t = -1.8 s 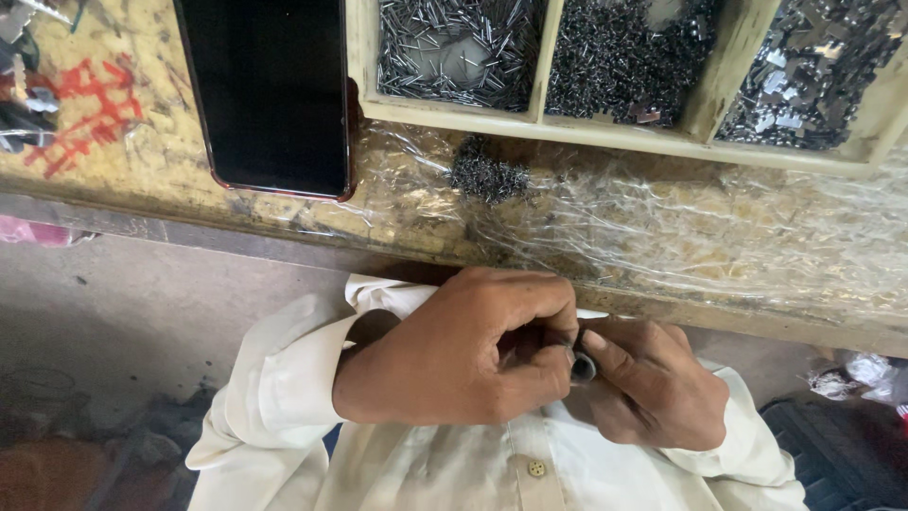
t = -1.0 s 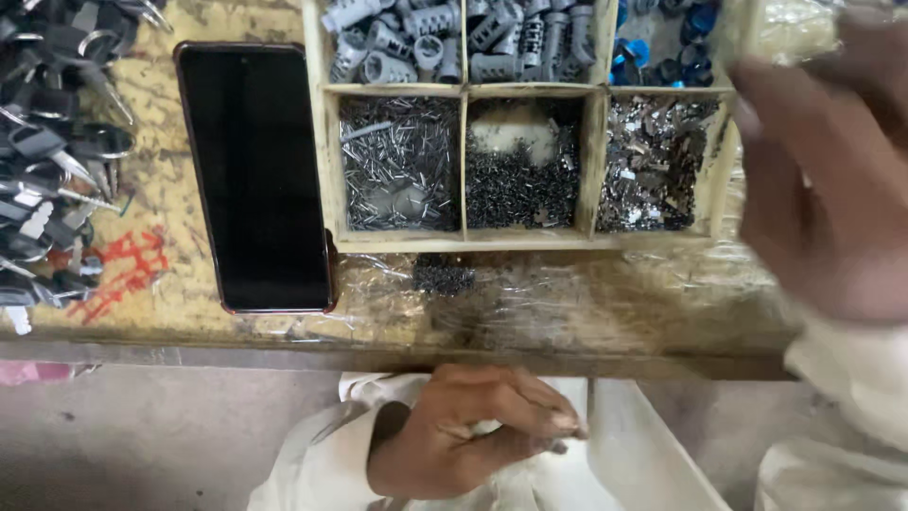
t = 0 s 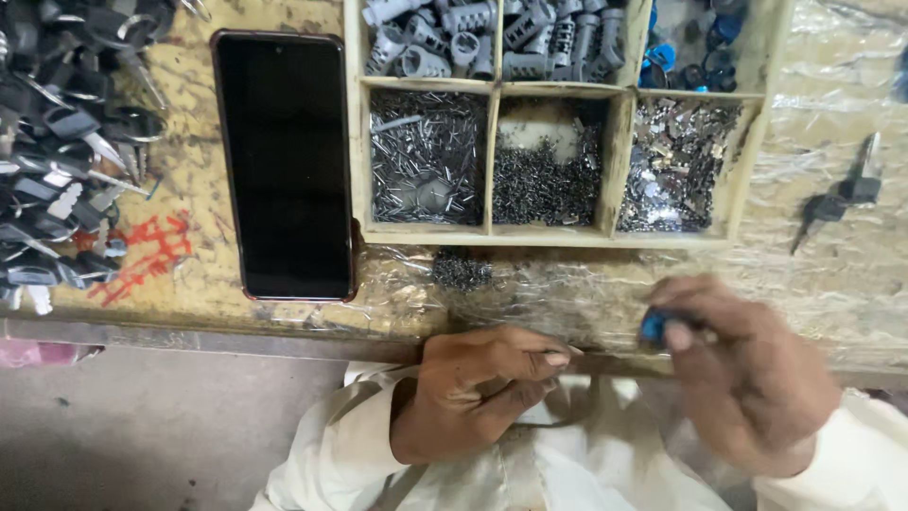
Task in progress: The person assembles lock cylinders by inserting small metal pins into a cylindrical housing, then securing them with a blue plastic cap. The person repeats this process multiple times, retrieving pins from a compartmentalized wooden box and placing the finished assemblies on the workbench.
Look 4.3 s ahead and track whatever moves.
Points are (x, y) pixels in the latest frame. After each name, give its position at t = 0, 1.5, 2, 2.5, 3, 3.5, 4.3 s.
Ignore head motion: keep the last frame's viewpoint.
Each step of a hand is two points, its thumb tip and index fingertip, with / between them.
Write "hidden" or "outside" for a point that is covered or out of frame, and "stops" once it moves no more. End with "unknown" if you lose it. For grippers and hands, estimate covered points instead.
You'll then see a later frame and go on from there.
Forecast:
grey lock cylinder housing: hidden (544, 353) (534, 375) (523, 399) (510, 425) (528, 377) hidden
blue lock cap: (654, 328) (594, 368) (566, 377) (568, 455) (528, 428) (544, 372) hidden
pair of black-headed keys on a ring: (844, 199) (844, 199) (844, 199) (844, 199) (833, 237) (670, 376) (580, 390)
left hand: (552, 381)/(550, 377) (537, 369)/(532, 360) (550, 373)/(546, 352) (565, 475)/(575, 442) (532, 431)/(545, 402) (539, 389)/(547, 346) (572, 409)/(569, 368)
right hand: (663, 321)/(645, 321) (593, 381)/(583, 338) (572, 381)/(584, 344) (594, 458)/(611, 461) (800, 276)/(832, 237) (672, 410)/(683, 389) (608, 416)/(593, 393)

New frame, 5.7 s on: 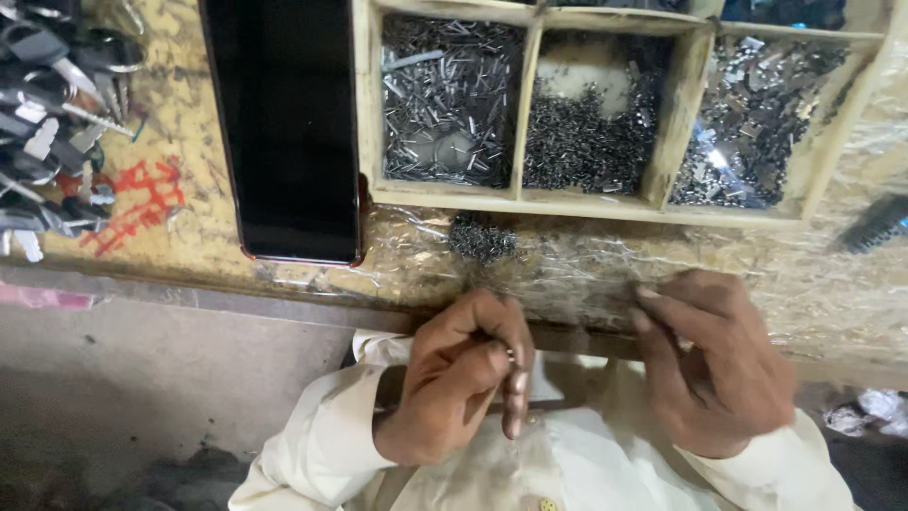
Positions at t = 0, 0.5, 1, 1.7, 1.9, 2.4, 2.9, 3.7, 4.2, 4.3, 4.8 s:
small stack of metal lock wafers: (508, 353) (500, 406) (535, 395) (565, 380) (583, 385) (595, 399) (540, 359) (513, 340) (554, 362) (579, 368) (567, 361)
left hand: (519, 369)/(528, 372) (497, 398)/(508, 404) (525, 401)/(536, 387) (558, 396)/(556, 379) (572, 393)/(567, 377) (583, 405)/(574, 397) (528, 368)/(525, 353) (511, 351)/(520, 336) (556, 374)/(559, 362) (570, 374)/(575, 361) (560, 370)/(572, 357)
right hand: (634, 339)/(644, 310) (628, 308)/(642, 275) (649, 322)/(643, 285) (606, 396)/(610, 383) (616, 394)/(620, 379) (629, 400)/(634, 394) (530, 193)/(509, 174) (551, 312)/(550, 335) (671, 345)/(682, 331) (664, 357)/(678, 343) (656, 372)/(664, 352)

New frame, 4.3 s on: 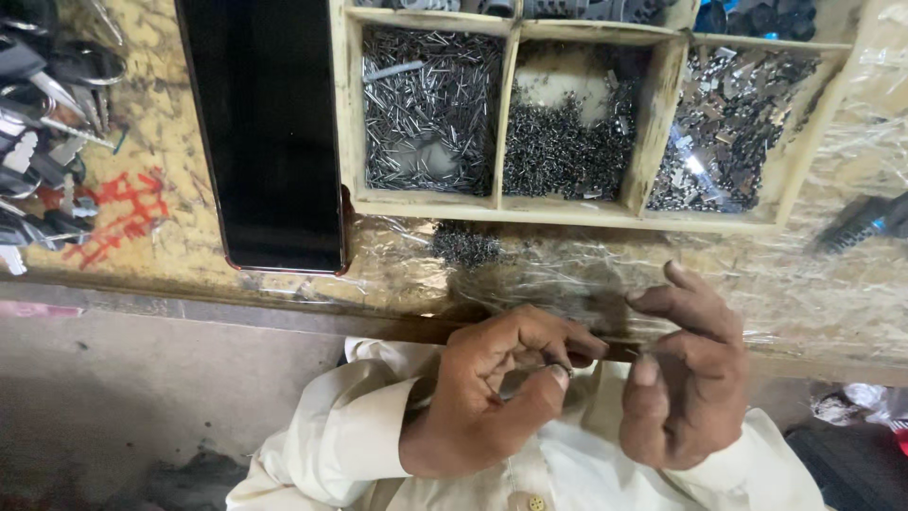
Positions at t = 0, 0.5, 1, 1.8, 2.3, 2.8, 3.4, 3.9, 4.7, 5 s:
grey lock cylinder housing: hidden hidden hidden hidden hidden hidden outside (615, 390) (604, 366) (621, 351)
small stack of metal lock wafers: (565, 370) (552, 364) (564, 364) (585, 372) (588, 368) (566, 344) (568, 340) (552, 389) (570, 363) (568, 351)
left hand: (555, 377)/(561, 364) (545, 374)/(557, 360) (552, 371)/(554, 364) (570, 379)/(573, 368) (572, 375)/(578, 365) (561, 354)/(564, 339) (559, 351)/(562, 342) (544, 391)/(551, 391) (554, 370)/(556, 364) (556, 357)/(554, 351)
right hand: (649, 358)/(662, 344) (640, 373)/(648, 353) (574, 384)/(592, 376) (595, 372)/(615, 365) (595, 368)/(627, 359) (722, 330)/(735, 292) outside (589, 408)/(612, 380) (594, 380)/(618, 340) (610, 364)/(631, 325)

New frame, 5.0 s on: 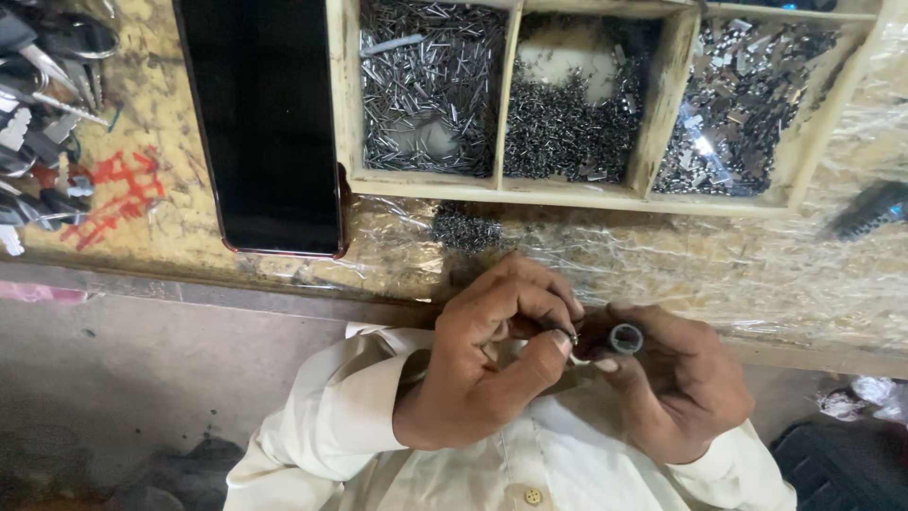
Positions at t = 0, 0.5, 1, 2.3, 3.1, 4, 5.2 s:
grey lock cylinder housing: (624, 339) (598, 386) (584, 397) hidden hidden (551, 322) hidden
blue lock cap: hidden hidden hidden hidden (806, 156) (594, 337) (597, 421)
small stack of metal lock wafers: (569, 336) (584, 377) hidden hidden hidden hidden hidden
left hand: (557, 343)/(556, 337) (571, 389)/(566, 382) (562, 400)/(547, 385) (564, 382)/(572, 377) (563, 364)/(567, 359) (546, 344)/(544, 335) (588, 457)/(599, 436)
right hand: (612, 353)/(634, 313) (579, 394)/(588, 365) (588, 400)/(580, 354) outside (868, 64)/(886, 43) (603, 351)/(631, 332) (621, 473)/(636, 449)

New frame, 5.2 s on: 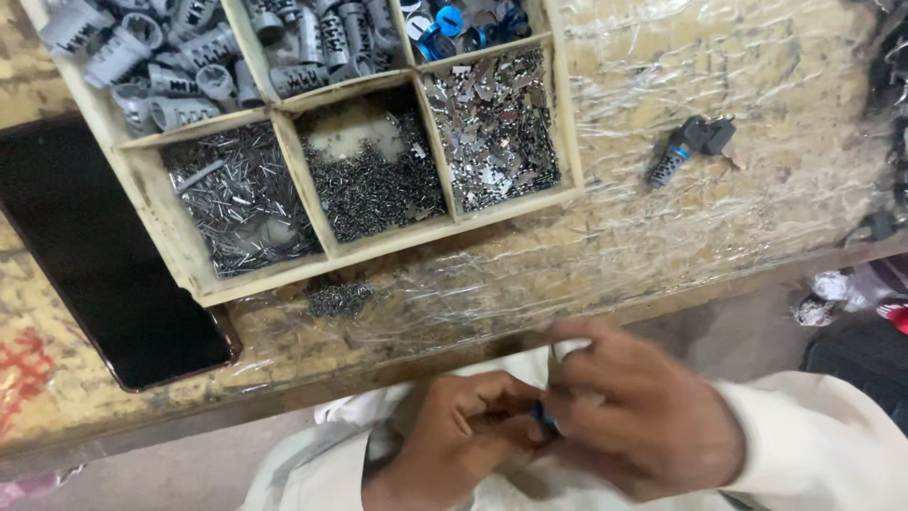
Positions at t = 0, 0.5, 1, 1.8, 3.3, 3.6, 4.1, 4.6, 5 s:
grey lock cylinder housing: (663, 172) (655, 185) (567, 278) hidden hidden hidden hidden hidden hidden
blue lock cap: (680, 150) (680, 183) (560, 295) (530, 147) hidden hidden hidden hidden hidden
pair of black-headed keys on a ring: (708, 135) (734, 201) (547, 336) (565, 76) hidden hidden hidden hidden hidden
blue lock cap: (542, 414) (462, 376) hidden hidden hidden hidden hidden hidden hidden
small stack of metal lock wafers: hidden hidden hidden hidden hidden hidden hidden (478, 403) (422, 430)
left hand: (542, 452)/(551, 428) (466, 382)/(461, 345) (468, 373)/(439, 338) (468, 413)/(359, 275) (485, 402)/(466, 352) (496, 406)/(474, 365) (495, 403)/(476, 356) (453, 410)/(455, 400) (410, 436)/(417, 423)
right hand: (579, 456)/(580, 427) (714, 246)/(705, 220) (534, 313)/(522, 262) (506, 182)/(510, 81) (569, 296)/(563, 281) (578, 274)/(588, 256) (557, 245)/(551, 238) (505, 306)/(473, 262) (498, 313)/(462, 261)

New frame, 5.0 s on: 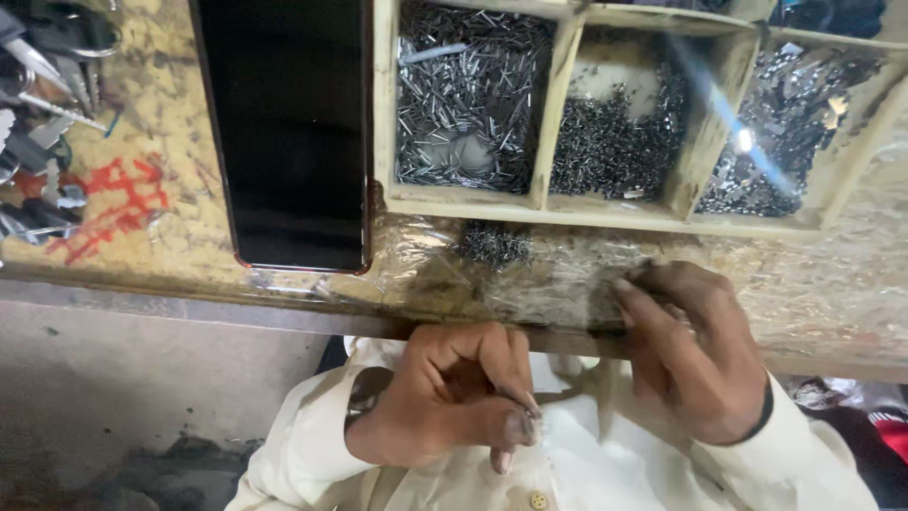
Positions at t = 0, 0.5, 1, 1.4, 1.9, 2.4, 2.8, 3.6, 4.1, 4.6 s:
small stack of metal lock wafers: (531, 417) (547, 396) (520, 387) (565, 398) (583, 391) (591, 381) (597, 391) (570, 375) (597, 380) (598, 388)
left hand: (523, 421)/(519, 405) (535, 391)/(543, 378) (515, 394)/(520, 395) (557, 399)/(562, 385) (566, 406)/(564, 383) (578, 393)/(572, 379) (578, 400)/(577, 384) (566, 396)/(569, 379) (586, 383)/(587, 371) (583, 391)/(584, 385)
right hand: (618, 321)/(623, 262) (620, 297)/(622, 268) (680, 300)/(705, 297) (651, 320)/(641, 284) (634, 409)/(636, 389) (620, 391)/(616, 375) (635, 379)/(648, 369) (674, 274)/(696, 276) (613, 387)/(617, 394) (618, 392)/(636, 390)

